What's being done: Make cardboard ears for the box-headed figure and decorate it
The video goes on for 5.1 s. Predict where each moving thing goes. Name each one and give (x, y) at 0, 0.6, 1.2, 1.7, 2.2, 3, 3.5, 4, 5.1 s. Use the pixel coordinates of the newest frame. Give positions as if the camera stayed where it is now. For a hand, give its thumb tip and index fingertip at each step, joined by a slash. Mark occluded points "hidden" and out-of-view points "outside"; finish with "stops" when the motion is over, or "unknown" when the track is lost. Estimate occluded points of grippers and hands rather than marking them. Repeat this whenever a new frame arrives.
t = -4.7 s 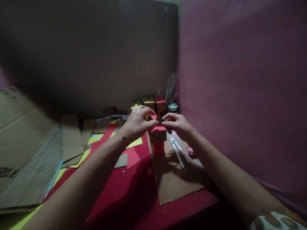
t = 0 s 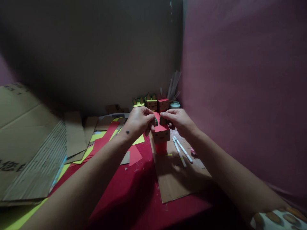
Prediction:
red box-headed figure with cardboard ears: (162, 135) (162, 135) (161, 134) (158, 134) (158, 133) (165, 128) (163, 131) stops
left hand: (154, 118)/(157, 118) (142, 118)/(143, 117) (164, 147)/(161, 141) (160, 148)/(159, 140) (157, 150)/(157, 139) (156, 148)/(155, 143) unknown
right hand: (159, 113)/(163, 119) (167, 110)/(166, 114) (160, 146)/(158, 141) (158, 150)/(156, 144) (154, 152)/(153, 141) (161, 144)/(162, 137) (159, 145)/(159, 140) (157, 144)/(158, 139) (161, 146)/(160, 141)

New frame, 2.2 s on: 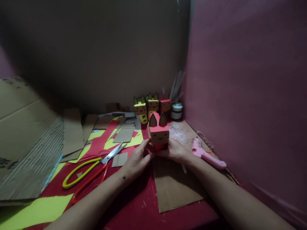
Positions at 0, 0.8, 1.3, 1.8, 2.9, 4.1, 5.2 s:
red box-headed figure with cardboard ears: (159, 135) (167, 130) (164, 133) (162, 132) stops
right hand: (154, 155)/(153, 143) (161, 146)/(163, 139) (159, 147)/(160, 142) (158, 146)/(158, 141) (161, 149)/(160, 144) (176, 129)/(176, 128) (174, 146)/(174, 141)

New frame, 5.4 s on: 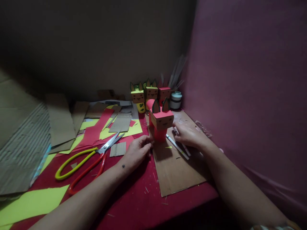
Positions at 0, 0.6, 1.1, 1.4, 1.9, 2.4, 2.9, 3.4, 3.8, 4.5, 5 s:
white dual-tip marker with green and pink tips: (182, 144) (204, 110) (200, 114) (199, 115) (196, 119) (197, 120) (200, 121) (197, 140) (185, 149) (189, 153) (192, 156)
white cap for the marker's green tip: hidden (188, 104) (181, 113) (179, 113) (178, 115) (179, 113) (181, 112) (170, 142) (165, 156) (166, 161) (167, 164)
white cap for the marker's pink tip: hidden (219, 115) (218, 116) (217, 118) (214, 121) (214, 127) (216, 130) (223, 139) (203, 143) (208, 149) (213, 152)
left hand: (154, 145)/(156, 143) (154, 145)/(156, 143) (154, 145)/(156, 142) (154, 145)/(156, 143) (154, 145)/(156, 143) (154, 145)/(156, 143) (152, 145)/(155, 143) (164, 160)/(165, 143) (164, 158)/(165, 162) (166, 163)/(165, 171) (173, 165)/(157, 175)
right hand: (170, 133)/(171, 127) (195, 114)/(192, 107) (187, 111)/(187, 111) (184, 114)/(185, 114) (182, 114)/(184, 116) (183, 115)/(185, 115) (184, 116)/(188, 117) (181, 137)/(185, 144) (170, 146)/(173, 155) (172, 148)/(171, 162) (173, 155)/(173, 167)

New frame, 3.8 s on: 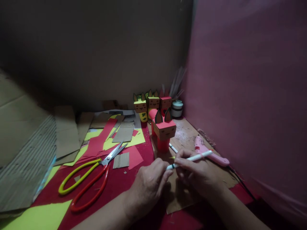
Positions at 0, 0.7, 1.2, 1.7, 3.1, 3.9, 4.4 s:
red box-headed figure with cardboard ears: (164, 132) (164, 132) (164, 132) (164, 132) (165, 130) (166, 122) (151, 120)
white dual-tip marker with green and pink tips: (189, 160) (193, 165) (197, 169) (195, 164) (212, 156) (232, 165) (199, 165)
white cap for the marker's green tip: (169, 167) (171, 173) (172, 177) (172, 169) hidden (135, 173) (135, 173)
white cap for the marker's pink tip: (208, 153) (213, 159) (218, 162) (217, 159) (235, 164) (268, 187) (241, 202)
left hand: (169, 169)/(170, 173) (171, 174)/(170, 183) (178, 177)/(162, 188) (174, 171)/(163, 182) (171, 147)/(166, 139) (164, 133)/(165, 130) (150, 129)/(155, 128)
right hand: (175, 157)/(177, 166) (177, 159)/(176, 174) (178, 167)/(179, 179) (181, 158)/(181, 172) (192, 143)/(187, 153) (208, 148)/(199, 150) (171, 155)/(172, 145)

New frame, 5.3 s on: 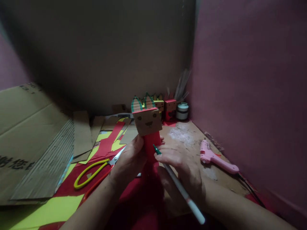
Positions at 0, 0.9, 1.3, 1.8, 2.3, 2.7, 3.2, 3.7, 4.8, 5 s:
red box-headed figure with cardboard ears: (149, 128) (135, 121) (139, 123) (139, 122) (147, 126) (164, 133) (172, 140) stops
white dual-tip marker with green and pink tips: (177, 181) (176, 187) (181, 179) (177, 182) (176, 200) (213, 193) (215, 184) (215, 184) (196, 185) (192, 183)
white cap for the marker's green tip: (139, 174) (139, 174) (139, 174) (139, 174) (139, 174) (139, 174) (139, 174) (139, 174) (163, 177) (165, 180)
white cap for the marker's pink tip: (199, 216) (198, 220) (203, 207) (199, 213) outside outside (250, 202) (248, 202) (224, 192) (219, 189)
left hand: (143, 134)/(157, 136) (132, 127)/(143, 126) (137, 129)/(144, 127) (136, 128)/(143, 126) (147, 136)/(150, 130) (165, 152)/(165, 139) (171, 157)/(174, 145) (157, 154)/(159, 146) (166, 179)/(164, 181) (169, 181)/(167, 185)
right hand: (160, 173)/(154, 162) (159, 174)/(153, 171) (164, 166)/(159, 159) (161, 172)/(156, 165) (159, 183)/(151, 183) (190, 173)/(190, 169) (188, 173)/(187, 175) (188, 172)/(187, 173) (174, 186)/(176, 182) (171, 184)/(173, 183)

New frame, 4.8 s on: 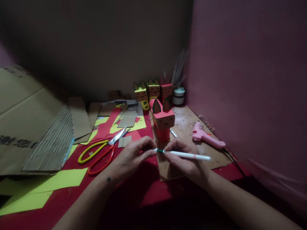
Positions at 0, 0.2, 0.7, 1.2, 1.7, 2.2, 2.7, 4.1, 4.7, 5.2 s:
red box-headed figure with cardboard ears: (164, 120) (164, 120) (164, 120) (164, 120) (164, 120) (164, 120) (164, 120) (146, 107) (142, 107) (139, 103)
white dual-tip marker with green and pink tips: (183, 155) (180, 154) (178, 149) (169, 143) (209, 162) (210, 177) (240, 176) (197, 135) (179, 135) (178, 134)
white cap for the marker's green tip: (155, 150) (157, 152) (158, 155) (153, 152) (245, 180) (242, 179) (291, 194) (225, 148) (200, 148) (202, 149)
white cap for the marker's pink tip: (206, 158) (202, 156) (197, 144) (184, 132) (174, 146) (177, 175) hidden hidden hidden hidden
left hand: (158, 151)/(156, 154) (160, 153)/(158, 156) (162, 156)/(157, 159) (155, 153)/(155, 158) (169, 157)/(173, 142) (175, 177)/(173, 182) (143, 145)/(140, 150) (148, 115)/(153, 112) (142, 114)/(150, 113) (139, 113)/(148, 112)
right hand: (164, 156)/(166, 153) (162, 155)/(164, 155) (162, 154)/(167, 155) (172, 152)/(169, 150) (188, 150)/(186, 160) (186, 172)/(193, 196) (207, 166)/(210, 191) (173, 128)/(170, 137) (158, 127)/(158, 124) (152, 124)/(155, 120)

